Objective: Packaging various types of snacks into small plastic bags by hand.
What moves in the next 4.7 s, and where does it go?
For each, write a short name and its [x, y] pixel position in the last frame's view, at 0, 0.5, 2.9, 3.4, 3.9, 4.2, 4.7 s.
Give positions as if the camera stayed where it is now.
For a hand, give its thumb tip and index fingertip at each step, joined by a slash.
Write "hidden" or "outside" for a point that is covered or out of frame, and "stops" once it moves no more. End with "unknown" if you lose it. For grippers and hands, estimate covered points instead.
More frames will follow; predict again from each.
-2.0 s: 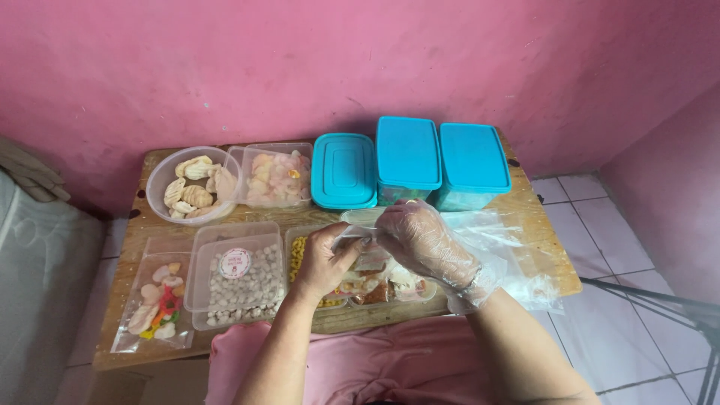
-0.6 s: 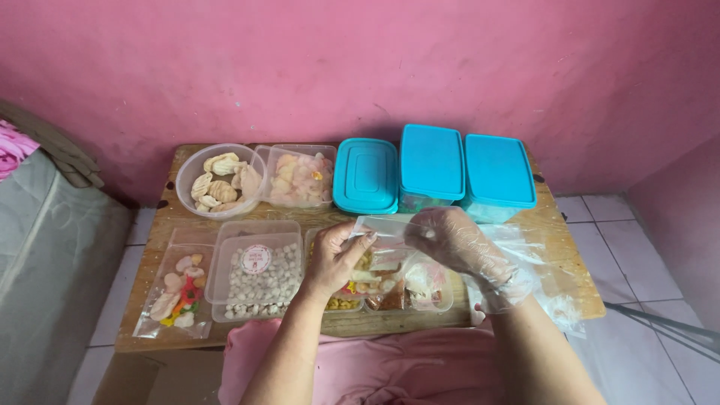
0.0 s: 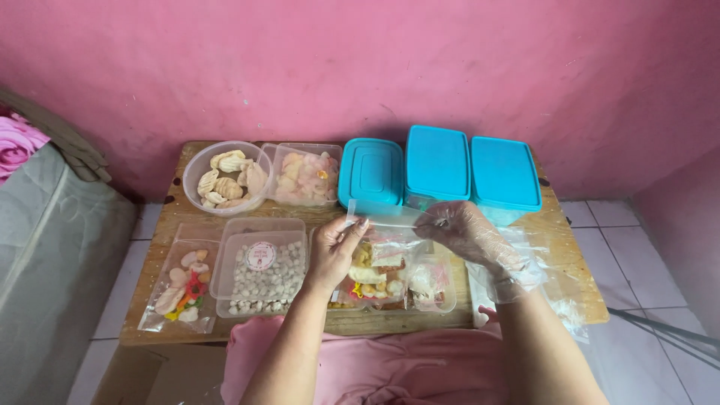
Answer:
clear zip bag of mixed snacks and seasoning sachets: [380, 256] [378, 251] outside outside outside outside outside
left hand: [369, 224]/[373, 224] [364, 221]/[368, 218] outside outside outside outside outside

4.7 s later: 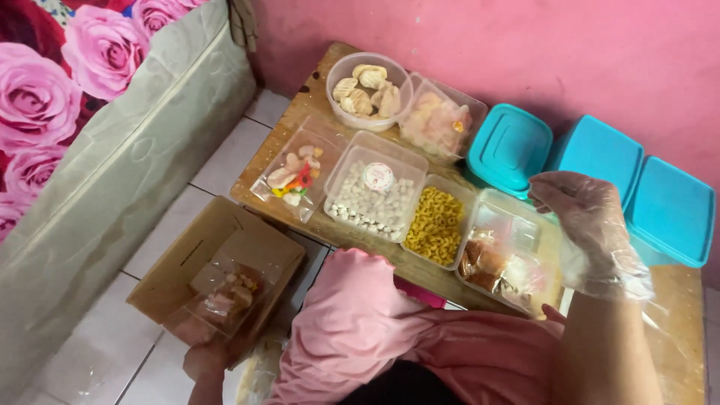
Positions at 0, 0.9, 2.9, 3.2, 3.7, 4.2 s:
clear zip bag of mixed snacks and seasoning sachets: [219, 306] [248, 307] stops
left hand: [219, 332]/[210, 355] [436, 340]/[412, 311] [417, 314]/[414, 266] [440, 261]/[448, 240] [456, 264]/[464, 248] [506, 263]/[514, 248]
right hand: [539, 190]/[535, 181] [572, 197]/[571, 190] [565, 222]/[563, 216] [531, 229]/[529, 223] [538, 241]/[538, 231] [540, 231]/[536, 223]

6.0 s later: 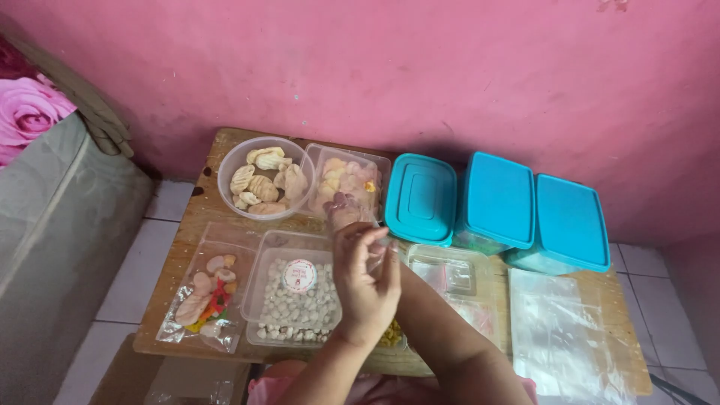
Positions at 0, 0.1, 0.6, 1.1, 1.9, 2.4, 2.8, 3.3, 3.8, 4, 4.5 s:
clear rectangular plastic lid: [342, 182] [343, 185] [346, 184] [343, 190] [357, 208] [335, 192] [341, 194] [341, 201] [344, 196] [345, 193] [348, 190]
small shiny orange-gold packet: [369, 186] [369, 186] [372, 164] [369, 160] [415, 210] [436, 234] hidden hidden hidden hidden hidden
left hand: [394, 248]/[385, 227] [368, 234]/[357, 217] [328, 216]/[316, 209] [307, 212]/[268, 209] [317, 224]/[316, 215] [299, 216]/[295, 205] [308, 218]/[297, 210] [324, 212]/[306, 202] [331, 216]/[299, 202] [335, 218]/[310, 202] [328, 215]/[322, 205]
right hand: [377, 215]/[350, 194] [371, 211]/[355, 193] [318, 220]/[327, 217] [331, 229]/[338, 236] [386, 194]/[390, 169] [424, 194]/[421, 188] [434, 210]/[433, 222] [378, 232]/[377, 212] [352, 229]/[355, 231] [337, 223]/[342, 228] [342, 217]/[348, 214]

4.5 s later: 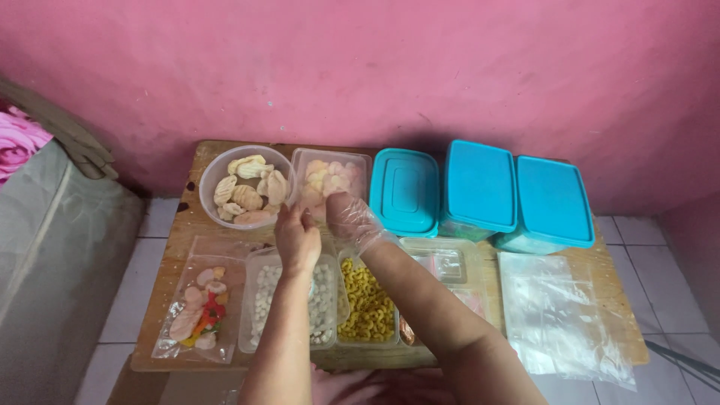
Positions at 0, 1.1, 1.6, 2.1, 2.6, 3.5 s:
blue rectangular container lid: [554, 200] [544, 198] [568, 178] [547, 197] [553, 200] [553, 200]
left hand: [309, 212]/[303, 202] [347, 218]/[336, 204] [349, 217]/[337, 202] [353, 222]/[340, 207] [358, 225]/[343, 209] [377, 237]/[365, 221]
right hand: [326, 213]/[332, 209] [581, 219]/[586, 230] [620, 177]/[607, 183] [587, 215]/[590, 222] [533, 304]/[552, 295] [461, 261]/[461, 249]

